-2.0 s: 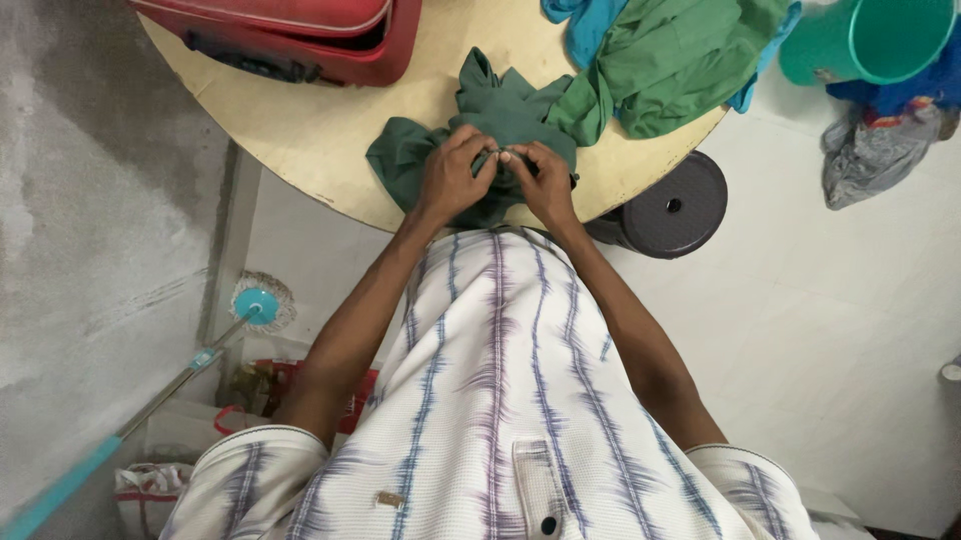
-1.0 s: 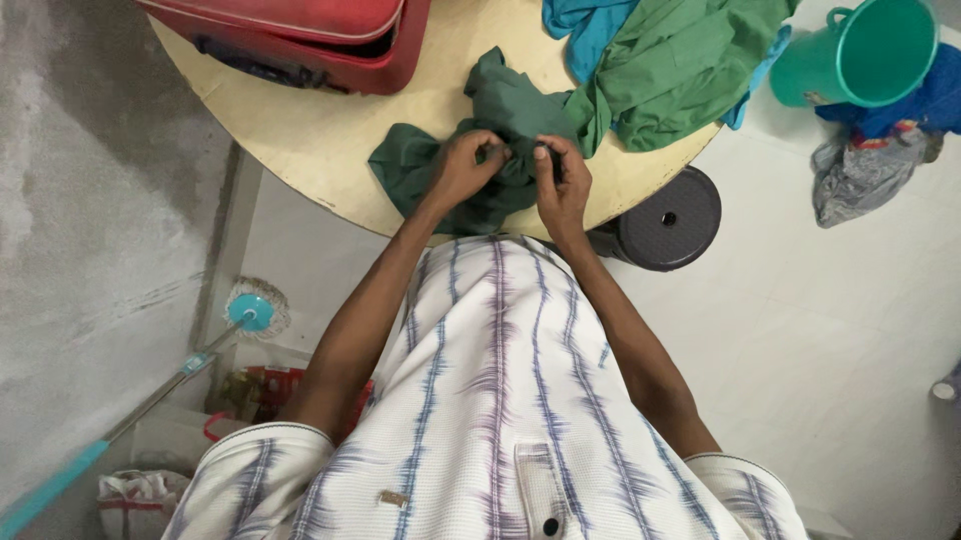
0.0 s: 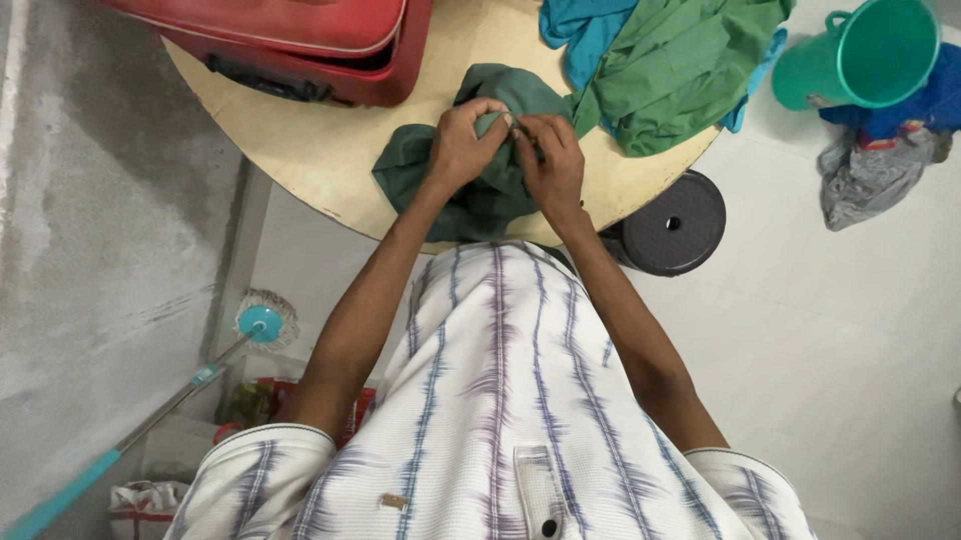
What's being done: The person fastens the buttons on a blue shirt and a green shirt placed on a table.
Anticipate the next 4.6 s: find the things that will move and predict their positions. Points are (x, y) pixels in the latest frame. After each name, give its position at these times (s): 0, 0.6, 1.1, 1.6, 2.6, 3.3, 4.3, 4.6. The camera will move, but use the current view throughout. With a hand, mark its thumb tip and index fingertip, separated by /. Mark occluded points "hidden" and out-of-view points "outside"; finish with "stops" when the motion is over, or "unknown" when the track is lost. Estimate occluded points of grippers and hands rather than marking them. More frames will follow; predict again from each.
left hand: (507, 117)/(504, 110) (498, 132)/(502, 134) (508, 130)/(512, 122) (509, 147)/(510, 129) (477, 108)/(472, 102) (518, 149)/(503, 144) (515, 130)/(510, 119) (508, 147)/(508, 135)
right hand: (518, 133)/(523, 118) (517, 145)/(519, 126) (526, 137)/(528, 125) (521, 143)/(517, 141) (541, 131)/(541, 126) (563, 132)/(560, 126) (521, 144)/(523, 115) (514, 165)/(523, 137)

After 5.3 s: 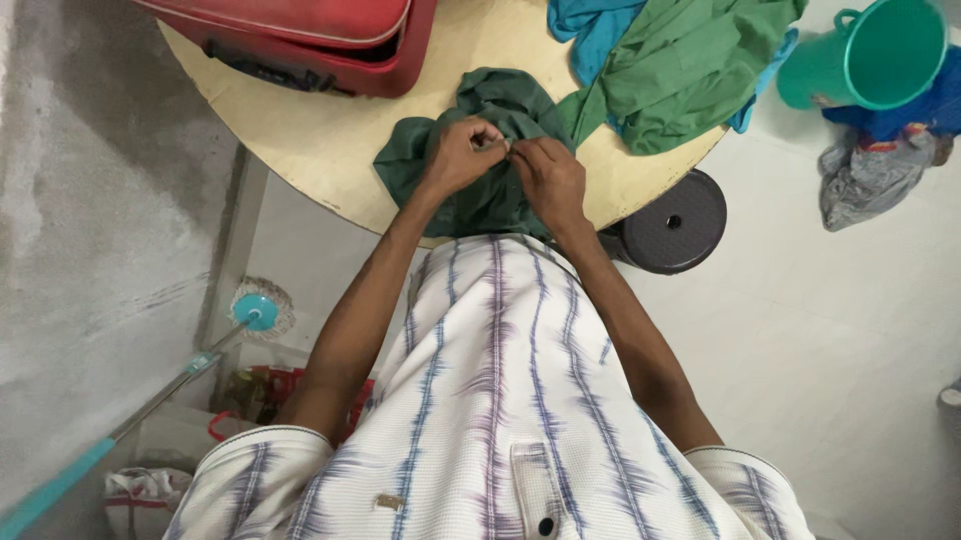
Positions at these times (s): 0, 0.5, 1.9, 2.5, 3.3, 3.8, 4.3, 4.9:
left hand: (504, 144)/(498, 145) (496, 146)/(503, 148) (505, 153)/(507, 142) (503, 147)/(503, 137) (452, 145)/(449, 134) (510, 154)/(498, 131) (499, 118)/(492, 115) (516, 153)/(511, 146)
right hand: (514, 157)/(517, 148) (513, 159)/(518, 146) (512, 162)/(518, 141) (513, 152)/(516, 143) (583, 129)/(580, 126) (554, 141)/(551, 134) (560, 143)/(557, 140) (517, 159)/(521, 129)

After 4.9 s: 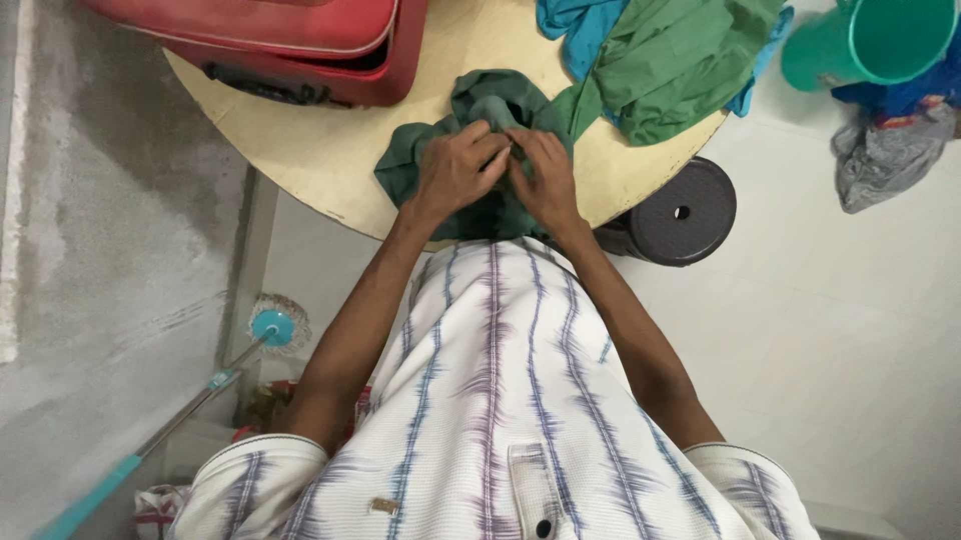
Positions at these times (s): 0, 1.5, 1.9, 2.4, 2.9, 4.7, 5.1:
dark green shirt: (483, 153) (481, 151) (494, 148) (492, 149) (504, 143) outside outside
left hand: (506, 152)/(501, 145) (488, 158)/(493, 155) (503, 157)/(504, 150) (513, 154)/(513, 150) (474, 143)/(461, 122) (446, 72)/(452, 49) (460, 84)/(466, 67)
right hand: (508, 157)/(510, 127) (504, 172)/(503, 149) (513, 166)/(513, 150) (521, 159)/(524, 151) (597, 138)/(599, 127) outside (581, 41)/(597, 34)

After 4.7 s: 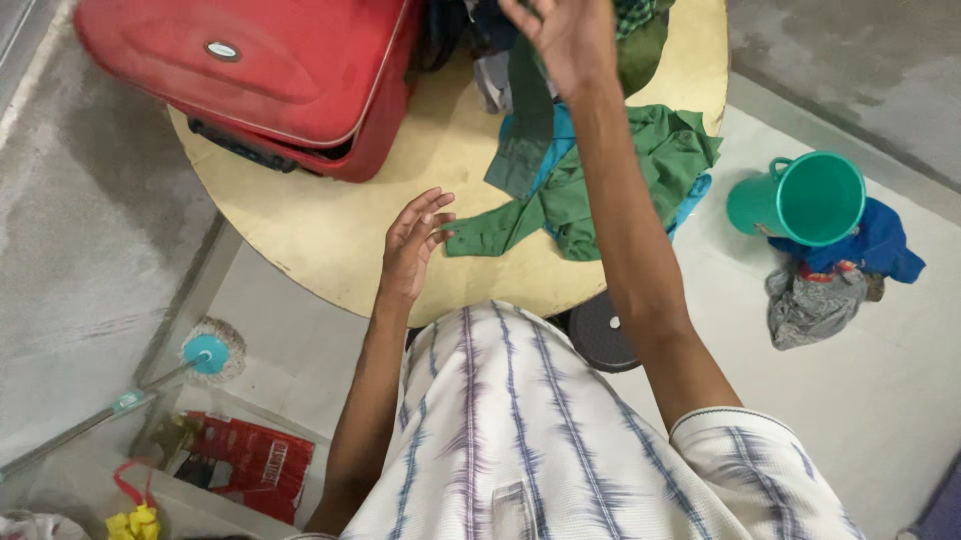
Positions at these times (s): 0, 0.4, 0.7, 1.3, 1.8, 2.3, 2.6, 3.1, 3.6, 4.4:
dark green shirt: (527, 112) (501, 137) stops
light green shirt: (638, 177) (638, 177) (633, 176) (587, 208) (530, 218) (491, 214) (485, 213) (479, 218) (483, 226) (479, 226)
left hand: (430, 216)/(438, 191) (443, 221)/(449, 203) (467, 235)/(473, 219) (469, 261)/(472, 249) (420, 251)/(424, 246) (364, 247)/(360, 241) (380, 250)/(371, 242) (470, 253)/(468, 230) (478, 263)/(471, 254) (476, 261)/(473, 254)
right hand: outside (558, 176)/(574, 167) (577, 203)/(609, 206) (510, 258)/(513, 247) (463, 283)/(464, 273) (502, 249)/(521, 235) (501, 235)/(515, 223) (497, 252)/(499, 245) (497, 258)/(498, 253) (481, 263)/(484, 255)

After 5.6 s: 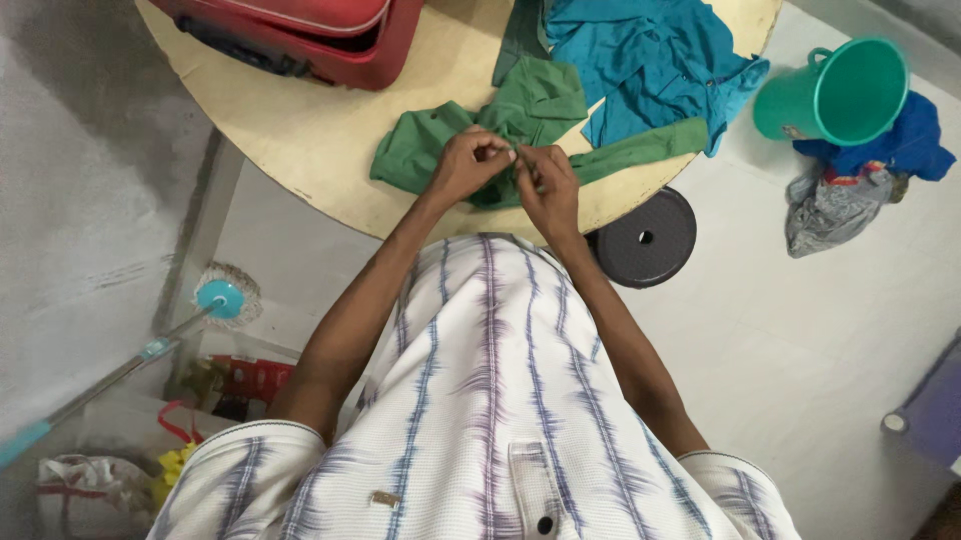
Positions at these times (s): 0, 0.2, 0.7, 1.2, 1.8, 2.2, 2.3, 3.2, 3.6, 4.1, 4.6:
left hand: (510, 158)/(504, 152) (504, 164)/(501, 151) (496, 153)/(493, 146) (502, 172)/(498, 169) (505, 174)/(498, 165) (504, 180)/(503, 172) (503, 182)/(502, 174) (505, 176)/(503, 170) (503, 171)/(499, 164) (486, 163)/(482, 150) (490, 172)/(485, 168)
right hand: (523, 166)/(521, 150) (547, 157)/(543, 151) (567, 155)/(565, 151) (565, 155)/(564, 151) (513, 182)/(519, 175) (512, 186)/(516, 179) (514, 182)/(517, 178) (517, 173)/(520, 174) (518, 171)/(521, 171) (542, 158)/(544, 162) (560, 154)/(560, 155)

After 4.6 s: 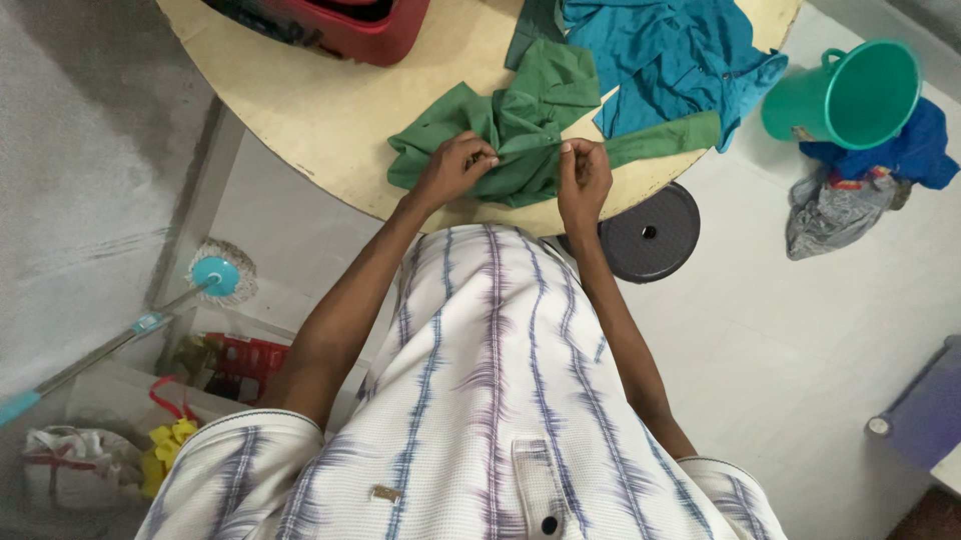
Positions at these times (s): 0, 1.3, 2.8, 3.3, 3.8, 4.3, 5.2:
left hand: (494, 161)/(489, 157) (508, 171)/(505, 158) (511, 157)/(502, 156) (507, 164)/(506, 156) (494, 162)/(484, 152) (472, 156)/(465, 151) (500, 167)/(494, 160)
right hand: (567, 146)/(567, 148) (519, 163)/(515, 167) (516, 156)/(519, 158) (518, 159)/(520, 162) (532, 154)/(535, 158) (543, 149)/(546, 154) (513, 161)/(515, 149)

